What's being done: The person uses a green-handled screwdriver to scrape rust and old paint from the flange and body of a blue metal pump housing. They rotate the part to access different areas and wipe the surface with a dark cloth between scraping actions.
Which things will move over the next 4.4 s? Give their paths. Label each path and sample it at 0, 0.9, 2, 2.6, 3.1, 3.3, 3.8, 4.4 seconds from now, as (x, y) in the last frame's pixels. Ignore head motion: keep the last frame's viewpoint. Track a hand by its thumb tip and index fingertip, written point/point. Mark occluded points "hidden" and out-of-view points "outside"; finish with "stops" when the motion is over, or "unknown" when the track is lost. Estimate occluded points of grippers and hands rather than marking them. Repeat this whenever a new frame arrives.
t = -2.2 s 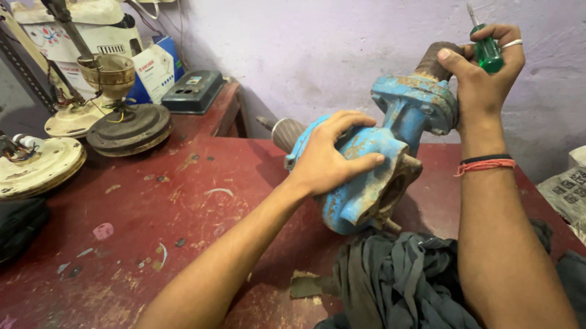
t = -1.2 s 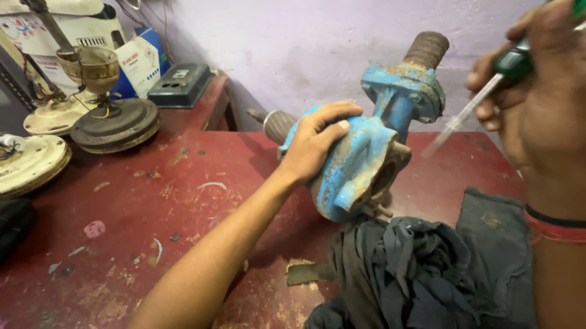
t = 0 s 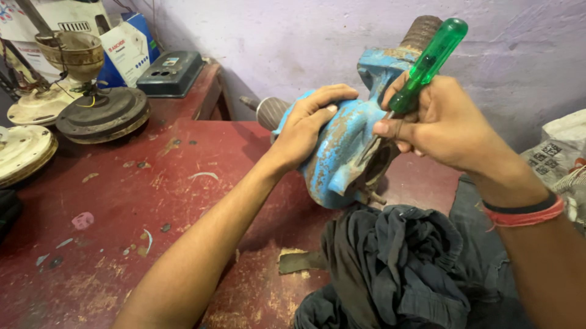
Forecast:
green-handled screwdriver: (405, 99) (412, 89) (418, 87) (400, 100) (399, 100) (400, 98) (399, 100) (429, 82)
right hand: (379, 123)/(388, 103) (386, 116)/(398, 93) (379, 113)/(389, 89) (375, 121)/(385, 98) (378, 118)/(388, 95) (380, 121)/(390, 98) (380, 117)/(390, 96) (400, 105)/(414, 84)

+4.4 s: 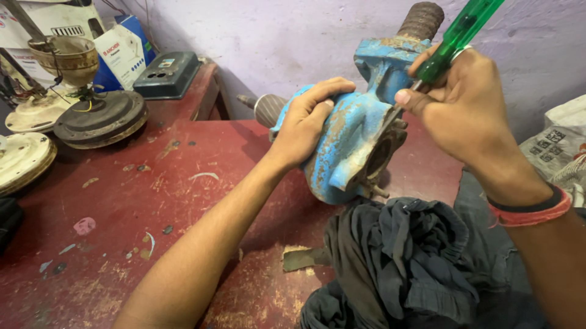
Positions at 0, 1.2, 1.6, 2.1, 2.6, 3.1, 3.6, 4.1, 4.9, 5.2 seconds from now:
blue metal pump housing: (348, 145) (336, 148) (341, 150) (345, 143) (344, 132) (344, 125) (337, 123) (339, 121) (344, 143) (333, 151)
green-handled screwdriver: (428, 71) (395, 103) (408, 97) (400, 84) (442, 55) (459, 51) (444, 83) (440, 73) (428, 89) (442, 105)
left hand: (328, 106)/(350, 89) (318, 114)/(336, 94) (325, 121)/(338, 98) (334, 101)/(344, 88) (335, 85)/(344, 77) (335, 74)/(344, 72) (337, 70)/(345, 80) (346, 68)/(344, 86) (350, 142)/(352, 92) (328, 146)/(349, 94)
right hand: (399, 96)/(413, 74) (378, 103)/(382, 102) (385, 100)/(390, 101) (381, 92)/(383, 88) (421, 56)/(415, 66) (427, 50)/(432, 65) (412, 75)/(408, 80) (405, 61)/(405, 73) (384, 82)/(412, 72) (393, 99)/(429, 98)

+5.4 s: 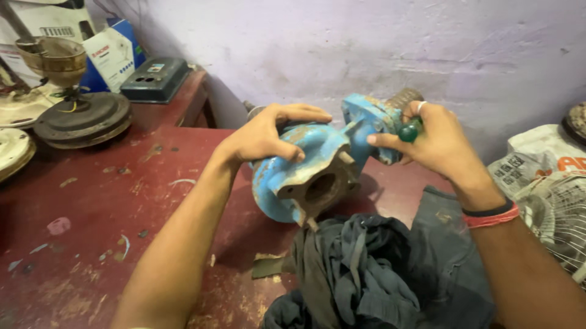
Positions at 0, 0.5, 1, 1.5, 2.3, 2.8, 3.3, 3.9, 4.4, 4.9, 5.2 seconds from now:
blue metal pump housing: (311, 168) (325, 156) (329, 159) (337, 153) (318, 164) (321, 164) (319, 158) (320, 161) stops
green-handled screwdriver: (409, 131) (413, 125) (447, 107) (428, 122) (446, 146) (484, 103) (394, 141) (399, 139) (398, 138) (412, 148) (403, 147)
left hand: (297, 161)/(326, 122) (323, 133)/(351, 111) (334, 129)/(350, 110) (346, 110)/(342, 99) (308, 127)/(314, 110) (317, 123)/(324, 112) (315, 122)/(326, 111) (314, 124)/(329, 116) (317, 123)/(333, 114) stops
right hand: (373, 141)/(401, 135) (391, 133)/(406, 129) (415, 110)/(419, 127) (408, 115)/(418, 125) (413, 159)/(431, 171) (446, 92)/(433, 103) (399, 137)/(392, 129) (422, 142)/(410, 138) (414, 143)/(409, 131) (416, 159)/(406, 150) (405, 154)/(395, 147)

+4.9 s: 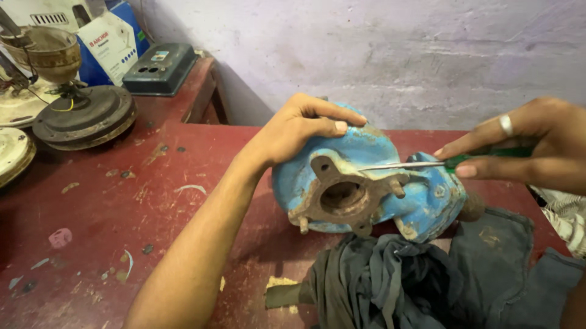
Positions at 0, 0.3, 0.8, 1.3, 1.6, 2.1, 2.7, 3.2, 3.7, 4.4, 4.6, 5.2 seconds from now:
green-handled screwdriver: (455, 164) (444, 163) (437, 162) (440, 174) (431, 170) (437, 172) (431, 168) (449, 167) (431, 167) (445, 169) (432, 167) (433, 167)
left hand: (342, 134)/(361, 124) (342, 134)/(361, 124) (343, 131)/(360, 123) (344, 132)/(359, 123) (343, 137)/(363, 124) (348, 125)/(358, 120) (350, 123)/(358, 119) stops
right hand: (460, 179)/(445, 165) (447, 172)/(433, 161) (444, 174)/(430, 166) (451, 184)/(433, 173) (447, 182)/(428, 171) (448, 181)/(426, 169) (452, 180)/(428, 171) (450, 176)/(420, 168) (452, 178)/(428, 168) (450, 180)/(427, 169) (449, 178)/(425, 168) (455, 177)/(434, 167)

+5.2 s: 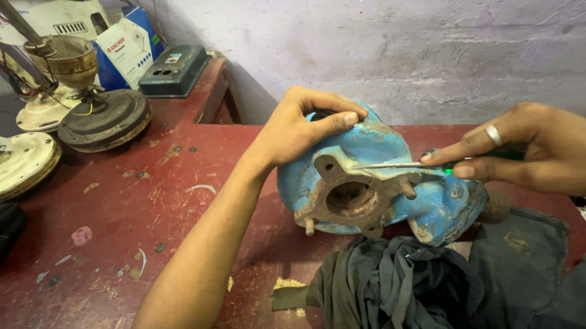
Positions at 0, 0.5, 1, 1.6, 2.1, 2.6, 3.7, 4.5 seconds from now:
green-handled screwdriver: (448, 165) (478, 167) (442, 166) (442, 165) (466, 164) (443, 175) (460, 163) (452, 164)
right hand: (472, 177)/(449, 166) (488, 176)/(459, 165) (468, 177)/(437, 165) (464, 178)/(438, 165) (492, 174)/(462, 166) (452, 185)/(421, 176) (466, 170)/(443, 163) (466, 174)/(441, 166)

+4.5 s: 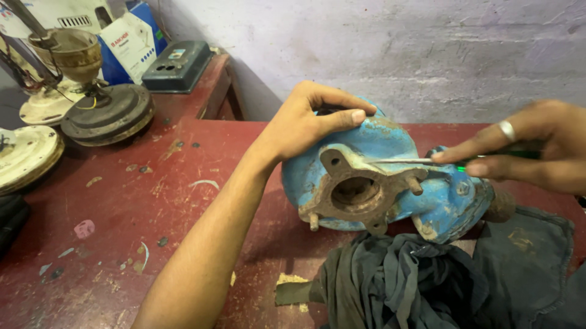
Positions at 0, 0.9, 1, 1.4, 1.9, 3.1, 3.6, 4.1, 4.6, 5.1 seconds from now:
blue metal pump housing: (360, 175) (360, 174) (364, 175) (362, 173) (361, 174) (361, 173) (362, 173) (364, 177) (365, 178) (373, 175)
green-handled screwdriver: (460, 163) (458, 164) (483, 165) (461, 162) (457, 163) (454, 163) (456, 161) (505, 132) (481, 121) (525, 159)
left hand: (363, 119)/(372, 110) (366, 118)/(374, 111) (366, 117)/(375, 108) (364, 119)/(373, 110) (365, 118)/(374, 109) (366, 117)/(374, 110) (364, 117)/(372, 110) (356, 94)/(368, 104) (353, 96)/(363, 104) (355, 92)/(359, 96)
right hand: (474, 173)/(448, 165) (480, 178)/(459, 167) (483, 178)/(457, 166) (477, 174)/(456, 165) (472, 174)/(449, 166) (475, 173)/(451, 164) (471, 174)/(452, 163) (513, 141)/(498, 125) (482, 132)/(472, 113) (493, 159)/(509, 172)

